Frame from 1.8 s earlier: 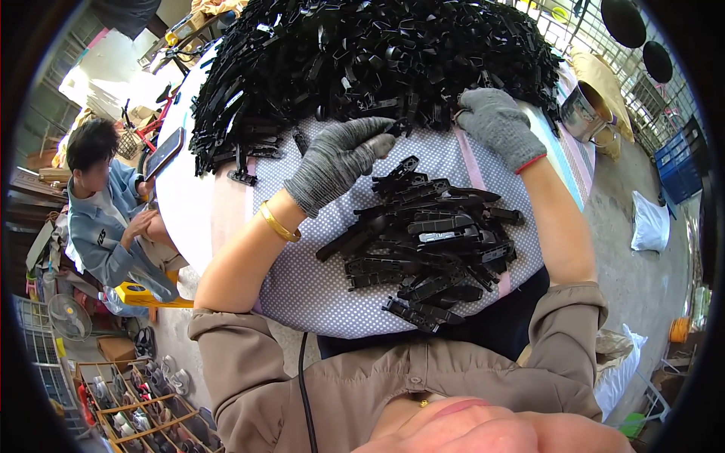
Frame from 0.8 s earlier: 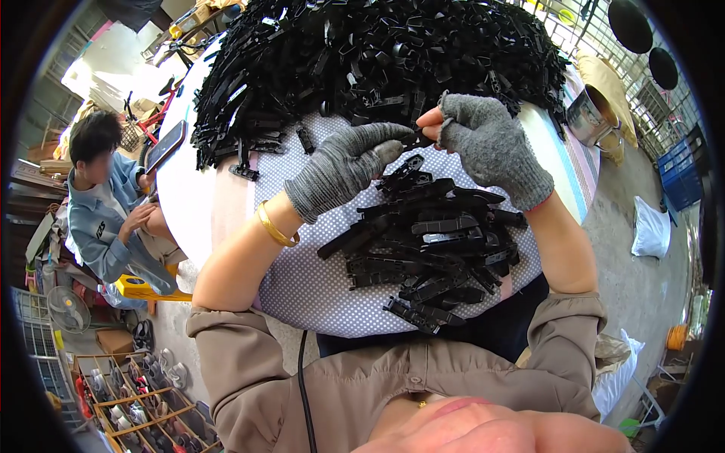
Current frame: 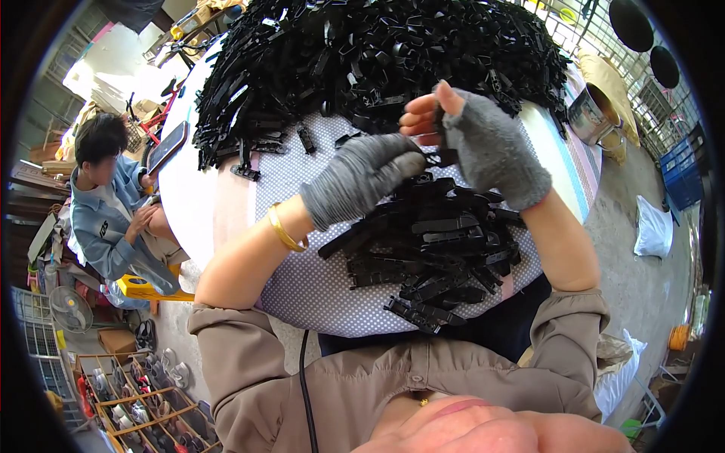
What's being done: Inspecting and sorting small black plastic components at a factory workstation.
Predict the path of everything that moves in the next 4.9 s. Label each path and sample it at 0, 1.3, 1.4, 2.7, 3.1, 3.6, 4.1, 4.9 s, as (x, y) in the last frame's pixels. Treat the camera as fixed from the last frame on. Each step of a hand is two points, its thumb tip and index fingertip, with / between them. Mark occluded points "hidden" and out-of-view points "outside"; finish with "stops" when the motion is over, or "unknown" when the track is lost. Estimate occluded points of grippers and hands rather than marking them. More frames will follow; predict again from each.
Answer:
long black plastic part: hidden (391, 127) (390, 127) (413, 139) (439, 174) hidden hidden hidden
long black plastic part: hidden hidden hidden hidden hidden hidden (341, 142) (358, 148)
left hand: (415, 163)/(419, 156) (390, 140)/(397, 129) (386, 137)/(394, 127) (404, 146)/(407, 139) (437, 177)/(443, 162) (442, 244)/(460, 211) (319, 150)/(323, 134) (353, 157)/(352, 141)
right hand: (434, 98)/(410, 119) (484, 121)/(494, 118) (495, 120)/(508, 120) (425, 126)/(418, 128) (419, 115)/(394, 142) (416, 123)/(408, 112) (402, 147)/(388, 135) (439, 153)/(434, 131)

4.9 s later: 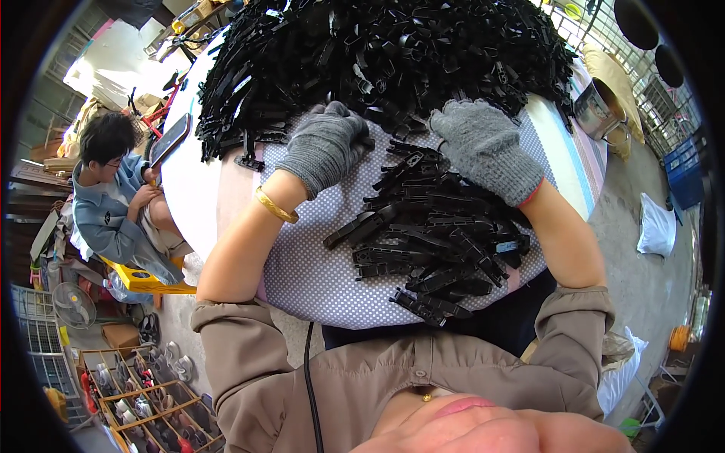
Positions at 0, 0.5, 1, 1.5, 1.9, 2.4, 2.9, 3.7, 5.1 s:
long black plastic part: (366, 138) (367, 135) (407, 130) (419, 131) (420, 132) (445, 150) (465, 189) hidden hidden
long black plastic part: hidden hidden hidden hidden hidden hidden hidden (362, 104) (418, 133)
left hand: (361, 147)/(360, 131) (362, 133)/(362, 113) (398, 142)/(398, 128) (404, 140)/(411, 133) (407, 141)/(412, 135) (428, 153)/(429, 153) (457, 202)/(456, 183) (351, 117)/(347, 96) (409, 142)/(423, 134)
right hand: (448, 144)/(443, 122) (466, 143)/(458, 123) (454, 140)/(453, 133) (434, 117)/(429, 130) (430, 121)/(447, 144) (446, 90)/(413, 119) (488, 49)/(442, 65) (454, 149)/(450, 126) (438, 112)/(428, 113)

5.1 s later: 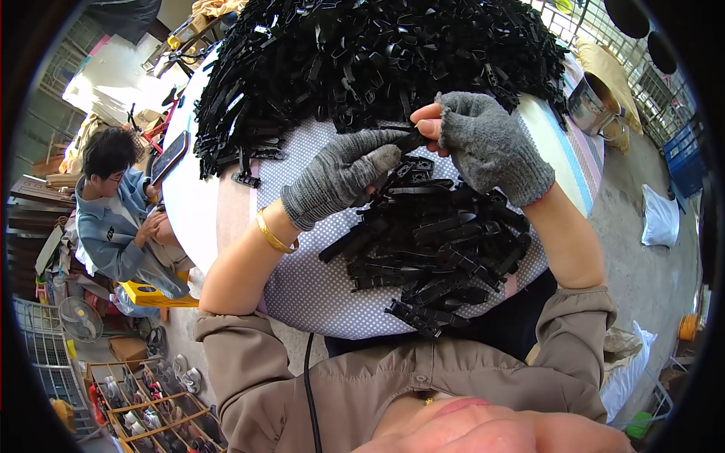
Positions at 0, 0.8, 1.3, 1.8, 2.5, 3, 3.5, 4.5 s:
long black plastic part: (408, 142) (451, 197) (436, 222) (436, 222) (436, 222) hidden hidden hidden
long black plastic part: hidden hidden (370, 124) (343, 107) (394, 132) (397, 132) (439, 176) hidden
small black plastic clip: (370, 148) (370, 148) (370, 148) (370, 148) (405, 122) (405, 127) hidden hidden
left hand: (395, 153)/(410, 143) (439, 205)/(439, 184) (363, 130)/(361, 126) (344, 107)/(359, 99) (381, 144)/(388, 134) (388, 144)/(390, 134) (438, 186)/(440, 165) (343, 132)/(353, 117)
right hand: (423, 120)/(415, 122) (471, 51)/(410, 88) (408, 137)/(407, 125) (386, 136)/(380, 127) (407, 116)/(401, 119) (407, 118)/(408, 128) (426, 103)/(385, 149) (400, 145)/(390, 135)

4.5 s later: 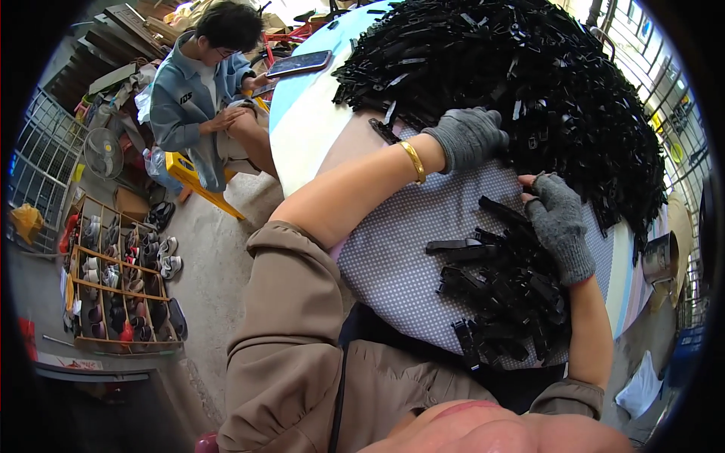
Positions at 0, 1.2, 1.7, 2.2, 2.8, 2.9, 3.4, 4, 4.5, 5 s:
long black plastic part: (503, 136) (550, 197) (547, 188) (545, 192) (554, 208) (541, 223) (540, 221) hidden hidden hidden
long black plastic part: hidden hidden (543, 219) (543, 219) (541, 207) (540, 205) (539, 197) (545, 207) (542, 177) (545, 192)
left hand: (486, 153)/(499, 147) (538, 203)/(533, 192) (541, 194)/(539, 187) (538, 196)/(535, 189) (550, 208)/(544, 201) (534, 218)/(532, 205) (541, 194)/(533, 190) (552, 203)/(553, 197) (546, 177)/(546, 170) (545, 197)/(548, 187)
right hand: (529, 197)/(525, 184) (584, 185)/(571, 176) (571, 188)/(558, 183) (565, 196)/(558, 187) (630, 170)/(588, 162) (598, 172)/(590, 173) (565, 189)/(575, 181) (551, 213)/(550, 199) (601, 182)/(609, 176) (594, 185)/(601, 187)

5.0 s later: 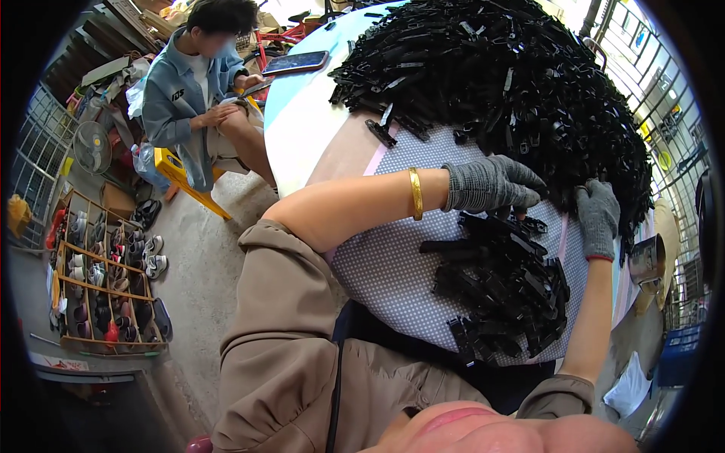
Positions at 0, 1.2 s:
left hand: (535, 199)/(538, 191) (518, 220)/(532, 198)
right hand: (581, 190)/(588, 192) (536, 221)/(528, 199)

